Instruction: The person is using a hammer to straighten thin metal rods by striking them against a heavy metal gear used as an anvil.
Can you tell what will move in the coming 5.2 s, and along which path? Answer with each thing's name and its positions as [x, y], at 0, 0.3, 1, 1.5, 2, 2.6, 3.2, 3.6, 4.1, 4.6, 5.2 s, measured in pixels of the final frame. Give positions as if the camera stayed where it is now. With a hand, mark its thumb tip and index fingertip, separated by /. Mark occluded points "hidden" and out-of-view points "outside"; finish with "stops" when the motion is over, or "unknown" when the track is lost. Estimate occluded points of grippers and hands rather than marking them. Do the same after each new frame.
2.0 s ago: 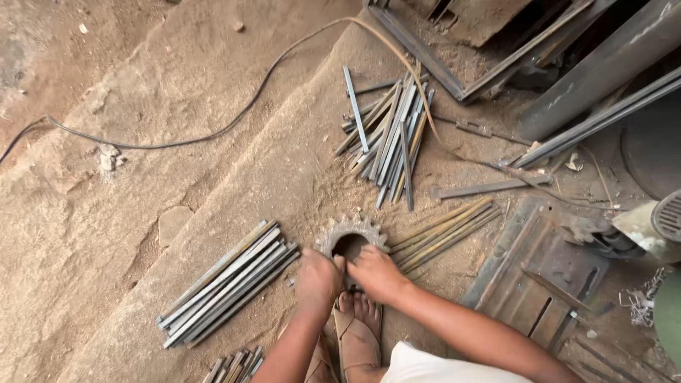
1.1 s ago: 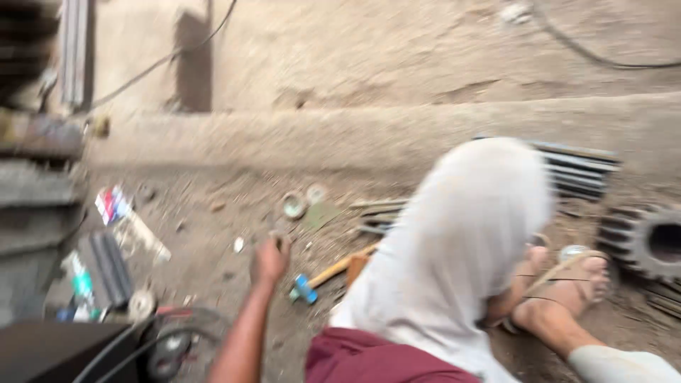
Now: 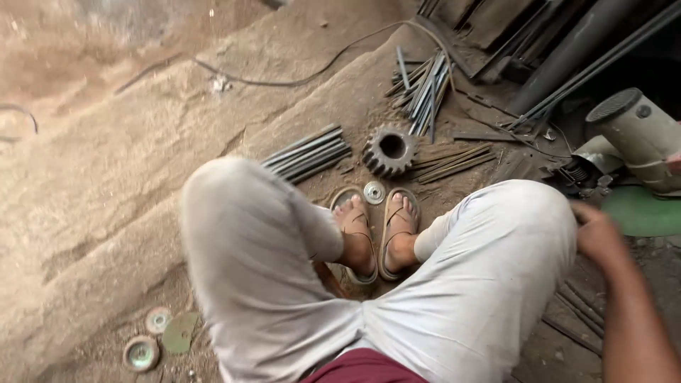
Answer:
blue-headed hammer with wooden handle: hidden hidden [602, 213] [604, 272] [497, 188] [427, 231] [397, 248] [391, 248] [398, 242] [402, 242] [404, 235]
thin square metal rod: hidden hidden hidden hidden hidden hidden hidden [254, 290] [353, 234] [373, 209] [361, 232]
left hand: [308, 279]/[293, 255] [344, 130]/[313, 91] [526, 211]/[553, 187] [131, 345]/[122, 326] [114, 354]/[111, 338] [238, 276]/[235, 279] [255, 286]/[254, 278] [265, 287]/[259, 288] [350, 257]/[347, 263] [364, 199]/[384, 211] [354, 262]/[350, 268]
right hand: [554, 232]/[562, 204] outside [544, 207]/[552, 165] [595, 274]/[596, 277] [484, 190]/[481, 187] [434, 265]/[430, 260] [386, 249]/[389, 244] [381, 247]/[385, 242] [388, 238]/[391, 235] [392, 240]/[393, 241] [401, 236]/[400, 240]

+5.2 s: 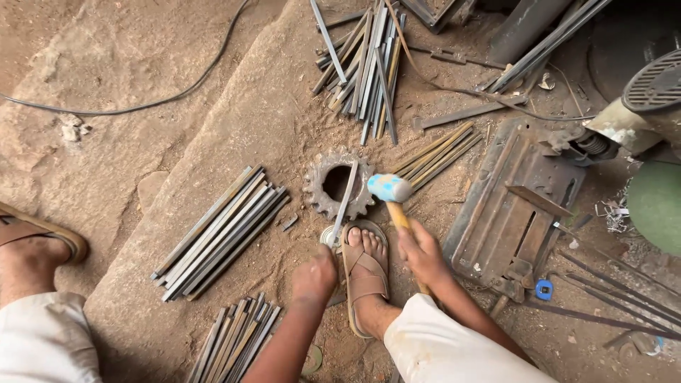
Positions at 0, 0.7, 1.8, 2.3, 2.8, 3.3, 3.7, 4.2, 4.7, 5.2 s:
blue-headed hammer with wooden handle: [402, 223] [405, 220] [387, 227] [390, 233] [541, 285] [464, 208] [393, 206] [385, 230] stops
thin square metal rod: [343, 210] [341, 211] [355, 207] [357, 198] [346, 212] [345, 214] [346, 211] [358, 198] [358, 193] [363, 194]
left hand: [328, 254]/[321, 259] [325, 257]/[322, 258] [359, 217]/[374, 225] [342, 188]/[378, 208] [335, 248]/[339, 276] [338, 249]/[342, 272] [336, 246]/[338, 272] [354, 196]/[381, 209] [345, 190]/[381, 206] [363, 201]/[379, 216]
right hand: [399, 231]/[395, 231] [398, 223]/[409, 214] [384, 243]/[393, 220] [385, 253]/[382, 244] [451, 258]/[448, 258] [433, 223]/[432, 210] [387, 226]/[392, 227] [383, 254]/[390, 242] stops

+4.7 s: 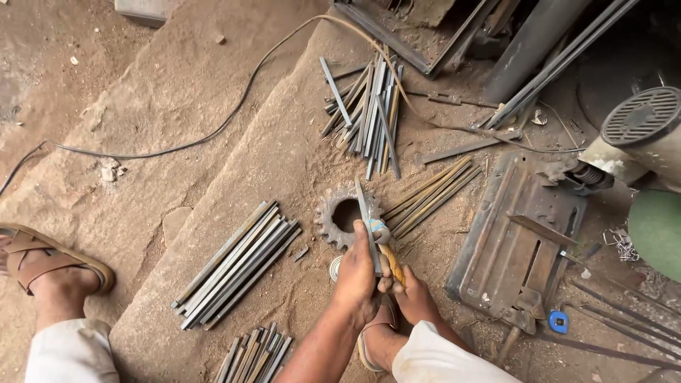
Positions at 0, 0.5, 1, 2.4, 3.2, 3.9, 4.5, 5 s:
blue-headed hammer with wooden handle: [392, 261] [394, 262] [395, 261] [397, 265] [407, 254] [411, 258] [404, 262] [452, 273]
thin square metal rod: [368, 227] [374, 225] [367, 224] [361, 232] [352, 244] [359, 206] [358, 212] [347, 236]
left hand: [355, 224]/[389, 239] [373, 234]/[388, 248] [350, 219]/[391, 236] [368, 244]/[387, 262] [359, 292]/[347, 286] [365, 217]/[375, 233] [355, 212]/[392, 229] [345, 283]/[353, 306]
right hand: [394, 281]/[398, 269] [392, 284]/[399, 273] [399, 290]/[400, 271] [395, 283]/[404, 271] [406, 264]/[407, 264] [409, 273]/[409, 273] [402, 280]/[405, 277] [434, 282]/[425, 274]

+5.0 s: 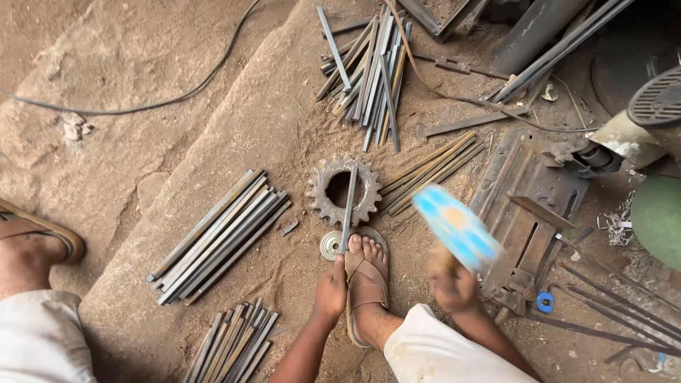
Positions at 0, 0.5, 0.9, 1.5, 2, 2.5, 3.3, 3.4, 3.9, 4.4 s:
blue-headed hammer with wooden handle: [455, 255] [436, 222] [397, 225] [394, 239] [398, 245] [412, 241] [390, 230] [389, 229] stops
thin square metal rod: [348, 213] [352, 212] [353, 217] [370, 204] [375, 202] [351, 203] [328, 281] [329, 341] stops
left hand: [339, 257]/[345, 280] [345, 255]/[351, 275] [350, 263]/[353, 273] [353, 192]/[388, 219] [340, 178]/[389, 204] [346, 249]/[336, 258] [326, 333]/[317, 322] [314, 323]/[303, 325] [210, 272]/[210, 258] [218, 264]/[215, 255]
right hand: [436, 263]/[426, 254] [426, 234]/[420, 232] [401, 243]/[408, 241] [389, 255]/[396, 249] [390, 254]/[393, 252] [404, 255]/[402, 248] [386, 245]/[393, 245] [386, 246]/[389, 245] [387, 242]/[394, 240] [387, 240]/[394, 240]

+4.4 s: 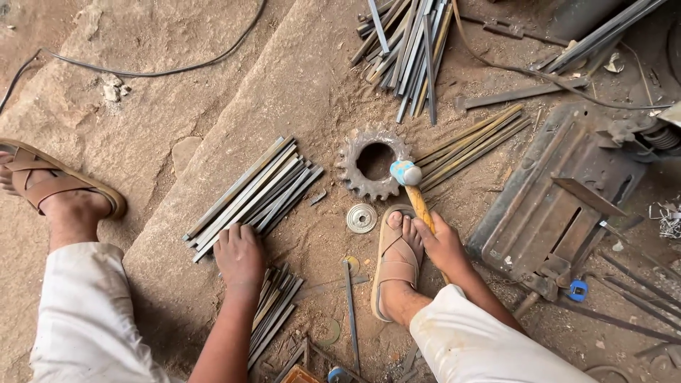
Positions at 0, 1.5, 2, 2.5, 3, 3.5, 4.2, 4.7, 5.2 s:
blue-headed hammer with wooden handle: [419, 206] [445, 178] [444, 191] [437, 207] [443, 212] [557, 161] [517, 123] [448, 172] [533, 155]
thin square metal rod: [255, 213] [375, 184] [379, 185] [417, 137] [381, 193] [379, 185] [378, 184] [377, 185] [378, 194]
left hand: [248, 239]/[245, 230] [358, 213]/[352, 212] [361, 213]/[355, 213] [400, 200]/[399, 183] [374, 220]/[372, 228] [368, 210]/[366, 232] [369, 204]/[364, 235] [369, 204]/[366, 234] [382, 209]/[374, 222]
right hand: [416, 222]/[423, 223] [442, 184]/[436, 178] [439, 201]/[438, 197] [434, 227]/[434, 224] [443, 230]/[442, 224] [533, 202]/[533, 166] [515, 145]/[508, 116] [451, 168]/[445, 157] [533, 177]/[518, 153]

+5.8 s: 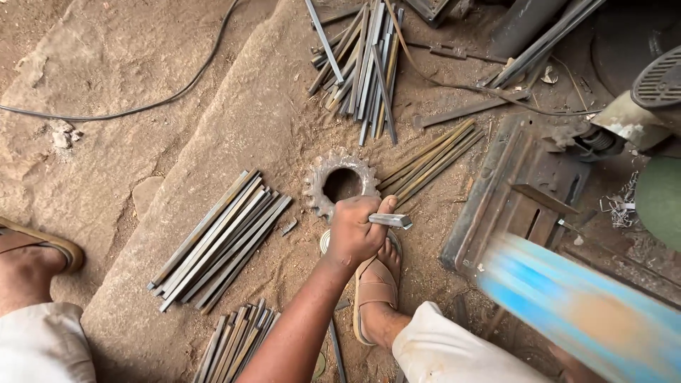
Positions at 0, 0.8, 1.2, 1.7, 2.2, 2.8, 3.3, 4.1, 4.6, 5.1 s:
blue-headed hammer with wooden handle: [583, 324] [500, 233] [488, 218] [407, 207] [409, 223] [405, 225] [405, 224] [452, 260] [391, 233] [396, 242]
thin square metal rod: [387, 220] [361, 221] [361, 216] [359, 214] [349, 182] [362, 184] [354, 181] [347, 169] [351, 173] [359, 187]
left hand: [395, 198]/[379, 219] [362, 222]/[363, 227] [361, 216]/[357, 238] [358, 215]/[352, 239] [344, 227]/[345, 240] [342, 173]/[384, 192] [358, 180]/[370, 208] [347, 220]/[357, 244] [352, 225]/[354, 242] [342, 181]/[383, 199]
right hand: [520, 308]/[516, 287] [504, 269]/[494, 234] [475, 252]/[479, 213] [415, 226]/[425, 202] [407, 242]/[413, 223] [405, 246]/[410, 223] [405, 246]/[410, 225] [427, 264]/[429, 270] [390, 252]/[398, 227] [393, 255]/[398, 238]

